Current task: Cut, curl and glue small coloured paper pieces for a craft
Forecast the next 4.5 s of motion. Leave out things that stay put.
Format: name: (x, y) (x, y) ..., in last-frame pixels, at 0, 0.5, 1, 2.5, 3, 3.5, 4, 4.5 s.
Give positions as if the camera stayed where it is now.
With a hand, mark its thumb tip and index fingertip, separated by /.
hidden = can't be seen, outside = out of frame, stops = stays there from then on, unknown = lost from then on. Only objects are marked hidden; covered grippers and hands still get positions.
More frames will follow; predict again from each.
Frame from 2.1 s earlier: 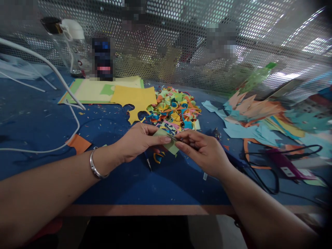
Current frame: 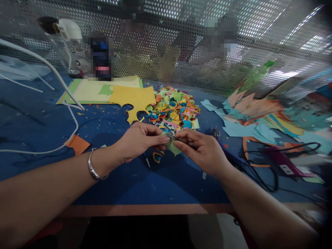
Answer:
light green paper rectangle: (174, 147) (174, 148) (175, 151) (138, 142) (129, 143) (129, 143) (129, 143) hidden
thin light green paper strip: hidden hidden hidden (178, 138) (177, 137) (170, 134) (172, 135) (171, 138)
left hand: (173, 140)/(168, 144) (174, 141)/(168, 146) (177, 142)/(168, 147) (148, 134)/(134, 134) (139, 128)/(137, 129) (157, 137)/(157, 136) (161, 135)/(162, 123) (162, 137)/(160, 127)
right hand: (174, 143)/(173, 140) (174, 143)/(173, 141) (173, 143)/(172, 142) (172, 141)/(171, 140) (172, 140)/(171, 139) (173, 138)/(174, 135) (173, 138)/(174, 134) (170, 141)/(172, 136)

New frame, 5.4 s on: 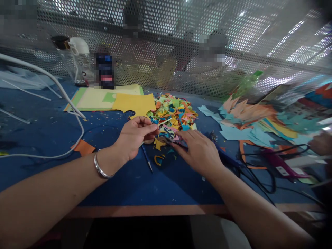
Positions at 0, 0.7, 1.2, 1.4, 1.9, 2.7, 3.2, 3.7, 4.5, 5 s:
thin light green paper strip: (164, 122) (169, 137) (162, 141) (161, 141) (166, 140) (163, 138) (163, 138) (166, 135) (168, 132) (169, 133)
left hand: (158, 126)/(149, 125) (167, 133)/(161, 135) (168, 135)/(165, 137) (168, 137)/(163, 134) (166, 136)/(160, 128) (165, 133)/(154, 125) (165, 135)/(155, 126) (169, 138)/(160, 125) (171, 138)/(162, 125) (170, 141)/(163, 126)
right hand: (173, 142)/(175, 134) (174, 138)/(171, 136) (169, 146)/(165, 143) (168, 147)/(164, 145) (168, 147)/(163, 146) (165, 147)/(159, 144) (165, 147)/(159, 146) (169, 138)/(168, 136) (169, 137)/(170, 129) (169, 137)/(171, 129)

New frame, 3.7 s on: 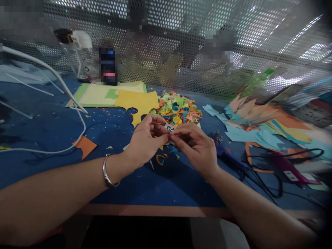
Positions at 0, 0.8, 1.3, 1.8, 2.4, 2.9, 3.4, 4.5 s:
left hand: (172, 137)/(164, 124) (175, 138)/(167, 124) (174, 141)/(167, 125) (173, 142)/(168, 126) (174, 144)/(167, 127) (171, 141)/(163, 128) (174, 142)/(165, 127) (174, 146)/(169, 128)
right hand: (173, 137)/(171, 136) (173, 137)/(174, 128) stops

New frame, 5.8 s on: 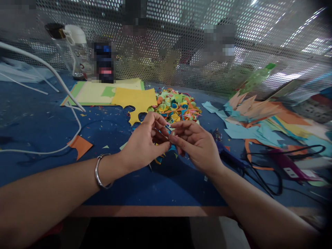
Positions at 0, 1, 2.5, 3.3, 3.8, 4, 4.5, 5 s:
thin light green paper strip: (170, 135) (170, 134) (147, 110) (148, 111) (148, 113) (148, 112) (148, 112) (150, 116)
thin blue quilling tool with metal tip: (150, 167) (150, 167) (150, 167) (135, 157) (133, 156) (133, 154) (162, 140) (199, 122)
left hand: (171, 144)/(165, 127) (171, 145)/(164, 129) (149, 112)/(142, 107) (149, 113)/(143, 109) (150, 115)/(144, 110) (150, 115)/(144, 110) (149, 115)/(144, 109) (151, 117)/(147, 111)
right hand: (171, 137)/(172, 128) (172, 135)/(172, 127) (148, 152)/(145, 153) (143, 173)/(146, 177) (137, 179)/(143, 180) (136, 178)/(140, 179) (130, 179)/(133, 177) (201, 125)/(212, 122)

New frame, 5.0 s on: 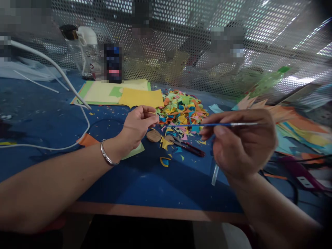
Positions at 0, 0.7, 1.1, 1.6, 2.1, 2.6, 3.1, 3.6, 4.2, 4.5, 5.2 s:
thin light green paper strip: (158, 116) (169, 124) (172, 128) (172, 129) (172, 129) (173, 131) (174, 131) (174, 130) stops
thin blue quilling tool with metal tip: (213, 124) (197, 118) (195, 118) (195, 119) (197, 118) (197, 127) (198, 128) (199, 129) (201, 133) (204, 130) (205, 127)
left hand: (159, 117)/(155, 112) (171, 129)/(167, 125) (175, 130)/(170, 123) (169, 117)/(168, 123) (176, 121)/(168, 125) (176, 133)/(172, 127) (177, 134)/(171, 128) (173, 135)/(172, 126) (174, 141)/(172, 123) (175, 137)/(173, 121) (176, 137)/(170, 125)
right hand: (213, 128)/(226, 125) (209, 115)/(214, 116) (204, 116)/(210, 117) (203, 117)/(208, 116) (204, 118)/(209, 116) (190, 121)/(191, 130) (188, 125)/(190, 133) (188, 128)/(190, 134) (186, 134)/(189, 138) (190, 130)/(192, 135) (194, 126)/(196, 131)

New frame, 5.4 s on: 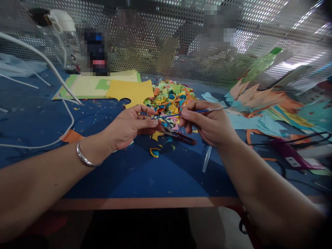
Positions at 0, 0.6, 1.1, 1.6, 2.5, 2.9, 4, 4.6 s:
thin light green paper strip: (156, 118) (151, 114) (152, 113) stops
left hand: (160, 123)/(154, 114) (154, 117)/(149, 113) stops

